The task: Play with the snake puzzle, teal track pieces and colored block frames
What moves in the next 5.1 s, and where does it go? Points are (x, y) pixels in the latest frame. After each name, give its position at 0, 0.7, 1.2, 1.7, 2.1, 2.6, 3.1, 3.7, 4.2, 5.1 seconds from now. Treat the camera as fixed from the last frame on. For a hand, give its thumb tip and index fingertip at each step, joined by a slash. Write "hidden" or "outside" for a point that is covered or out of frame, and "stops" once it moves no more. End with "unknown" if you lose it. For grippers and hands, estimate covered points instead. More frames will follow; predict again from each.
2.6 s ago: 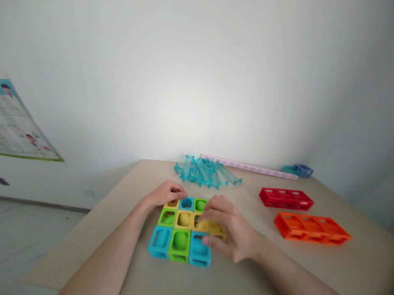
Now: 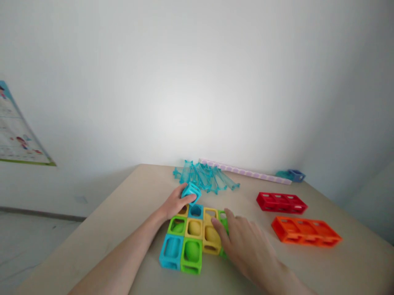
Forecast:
blue cube frame: (191, 193) (193, 195) (193, 191) (185, 184) (191, 188) (186, 184) (187, 183) (190, 191) (189, 194) (190, 190)
blue cube frame: (196, 211) (196, 211) (201, 206) (206, 195) (211, 190) (207, 186) (209, 191) (208, 198) (208, 200) (206, 190)
blue cube frame: (172, 252) (172, 252) (172, 252) (172, 252) (172, 252) (172, 252) (172, 252) (172, 252) (172, 252) (182, 247)
green cube frame: hidden (236, 264) (246, 249) stops
left hand: (196, 195)/(194, 192) (198, 195)/(197, 192) (196, 192)/(194, 191) (189, 184)/(189, 183) (195, 192)/(193, 187) (191, 186)/(190, 186) (192, 188)/(191, 185) (194, 192)/(196, 191) (197, 205)/(198, 189) (199, 198)/(195, 190)

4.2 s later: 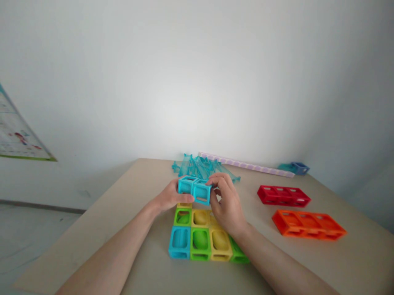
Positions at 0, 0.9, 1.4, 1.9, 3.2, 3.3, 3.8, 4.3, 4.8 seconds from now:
blue cube frame: (187, 188) (188, 183) (187, 183) (181, 177) (183, 179) (183, 180) (184, 184) (182, 184) (179, 183)
blue cube frame: (203, 193) (204, 183) (203, 183) (196, 176) (199, 182) (199, 182) (199, 184) (197, 185) (195, 185)
blue cube frame: (180, 243) (177, 242) (178, 252) (217, 183) (216, 185) (216, 185) (215, 185) (213, 184) (212, 188)
left hand: (195, 198)/(196, 183) (198, 191)/(194, 183) (197, 191)/(194, 183) (190, 182)/(185, 172) (190, 188)/(188, 172) (190, 188)/(189, 172) (192, 193)/(191, 173) (193, 194)/(189, 170) (190, 188)/(186, 171)
right hand: (215, 189)/(209, 185) (180, 257)/(185, 246) (183, 242)/(184, 245) (217, 182)/(214, 174) (205, 192)/(214, 173) (206, 189)/(216, 170) (208, 192)/(213, 176) (205, 192)/(214, 170) (204, 195)/(211, 172)

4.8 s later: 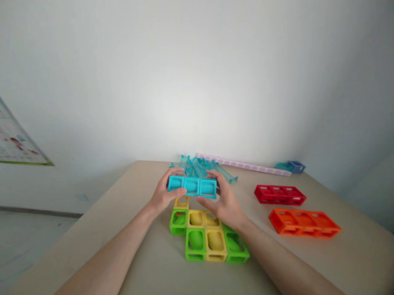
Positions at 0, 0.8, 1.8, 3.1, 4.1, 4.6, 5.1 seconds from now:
blue cube frame: (175, 184) (176, 184) (185, 191) (302, 259) (301, 255) (301, 255) (298, 251)
blue cube frame: (191, 186) (193, 188) (202, 191) (331, 266) (328, 263) (328, 263) (326, 259)
blue cube frame: (208, 188) (209, 193) hidden outside (353, 259) stops
left hand: (186, 190)/(182, 172) (186, 197)/(183, 178) (196, 203)/(191, 182) (177, 183)/(181, 174) stops
right hand: (200, 196)/(207, 173) (198, 200)/(202, 186) (201, 196)/(197, 182) (335, 277)/(315, 240) (275, 202)/(270, 186) (292, 226)/(286, 200) unknown

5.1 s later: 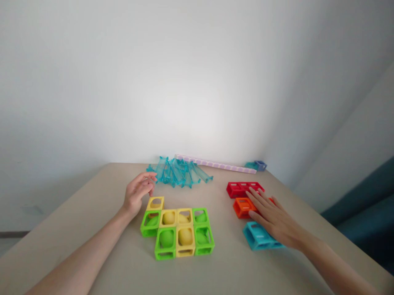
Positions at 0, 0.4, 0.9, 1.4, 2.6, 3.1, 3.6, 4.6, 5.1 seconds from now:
blue cube frame: (272, 237) (266, 230) stops
green cube frame: (201, 216) (201, 216) (201, 216) hidden (196, 209) (186, 204) (187, 201) (178, 204) (167, 203)
green cube frame: (204, 240) (204, 240) (204, 240) hidden (199, 230) (187, 225) (186, 227) (194, 252) (186, 271)
green cube frame: (151, 223) (151, 223) (151, 223) (151, 223) (147, 230) (132, 228) (131, 231) (132, 241) (125, 239)
green cube frame: (165, 243) (165, 243) (165, 243) (165, 241) (165, 230) (151, 227) (150, 230) (153, 246) (144, 251)
yellow cube frame: (156, 203) (156, 203) (156, 203) (156, 202) (152, 209) (138, 209) (137, 210) (142, 218) (138, 218)
yellow cube frame: (168, 218) (168, 218) (168, 218) (168, 217) (168, 208) (155, 206) (154, 208) (160, 221) (155, 225)
yellow cube frame: (185, 217) (185, 217) (185, 217) hidden (183, 208) (171, 205) (170, 207) (177, 223) (172, 231)
yellow cube frame: (185, 242) (185, 242) (185, 242) (180, 237) (184, 230) (169, 227) (169, 228) (174, 249) (164, 260)
left hand: (151, 184)/(155, 176) (151, 184)/(155, 176) (151, 184)/(155, 177) (159, 188)/(161, 185) (166, 194)/(167, 201) (158, 196)/(158, 200) (159, 202)/(161, 204) (168, 210)/(174, 199) (162, 214)/(160, 211)

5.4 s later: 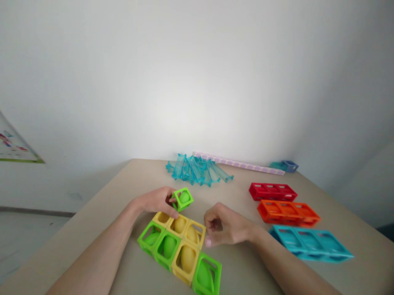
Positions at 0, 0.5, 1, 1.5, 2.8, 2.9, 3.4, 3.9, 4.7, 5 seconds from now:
green cube frame: (183, 198) (173, 178) (181, 183) (185, 187) (174, 178) (164, 175) (155, 168) (153, 170) (177, 181) (177, 181)
green cube frame: (207, 275) (201, 228) (215, 198) (200, 194) (183, 191) (168, 189) (157, 177) (161, 174) (173, 196) (174, 198)
green cube frame: (150, 237) (158, 220) (158, 220) (158, 220) (158, 220) (158, 220) (165, 203) (186, 200) (198, 204) (197, 200)
green cube frame: (166, 249) (177, 226) (177, 226) (177, 226) (177, 226) (177, 226) (169, 218) (177, 208) (185, 207) hidden
yellow cube frame: (162, 218) (165, 204) (165, 204) (165, 204) (165, 204) (165, 204) (180, 198) (197, 214) (200, 228) (200, 228)
yellow cube frame: (178, 225) (179, 204) (179, 204) (179, 204) (179, 204) (179, 204) (185, 214) (186, 222) (183, 226) (183, 226)
yellow cube frame: (195, 234) (194, 206) (194, 206) (194, 206) (194, 206) (196, 210) (190, 228) (173, 240) (166, 225) (166, 225)
yellow cube frame: (186, 261) (194, 228) (194, 228) (194, 228) (194, 228) (195, 230) (173, 241) (163, 221) hidden hidden
left hand: (178, 219)/(174, 208) (176, 192)/(162, 187) (181, 191)/(172, 192) (183, 194)/(180, 197) (174, 179)/(174, 181) (167, 172)/(167, 172) (150, 164)/(158, 163) (142, 161)/(157, 163) (177, 179)/(185, 179) (178, 182)/(186, 182)
right hand: (204, 246)/(215, 240) (204, 242)/(206, 227) (208, 202)/(219, 207) (201, 205)/(201, 205) (198, 214)/(201, 188) (199, 221)/(194, 194) (188, 238)/(181, 205) (189, 236)/(184, 211) (198, 209)/(201, 204) (199, 209)/(201, 204)

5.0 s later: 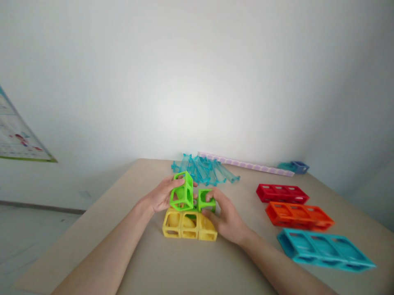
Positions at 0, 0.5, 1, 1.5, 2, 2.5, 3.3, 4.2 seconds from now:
green cube frame: (183, 181) (183, 182) (187, 182) (190, 183) (192, 182) (176, 171) (187, 175) (192, 186)
green cube frame: (182, 197) (181, 199) (182, 199) (189, 202) (190, 201) (182, 184) (180, 192) (184, 204)
green cube frame: (206, 200) (205, 200) (200, 201) (207, 201) (207, 203) (195, 175) (199, 196) (201, 214)
green cube frame: hidden hidden hidden hidden hidden (195, 205) (215, 184) (207, 195)
left hand: (185, 181)/(192, 182) (185, 179)/(187, 171) (187, 188)/(190, 174) (192, 189)/(192, 171) (194, 188)/(194, 173) (180, 170)/(177, 167) (188, 179)/(187, 168) (194, 190)/(196, 178)
right hand: (206, 209)/(208, 204) (202, 209)/(207, 186) (203, 214)/(201, 189) (206, 197)/(206, 189) (211, 192)/(206, 199) (198, 210)/(199, 204) (219, 185)/(221, 190) (216, 194)/(212, 192)

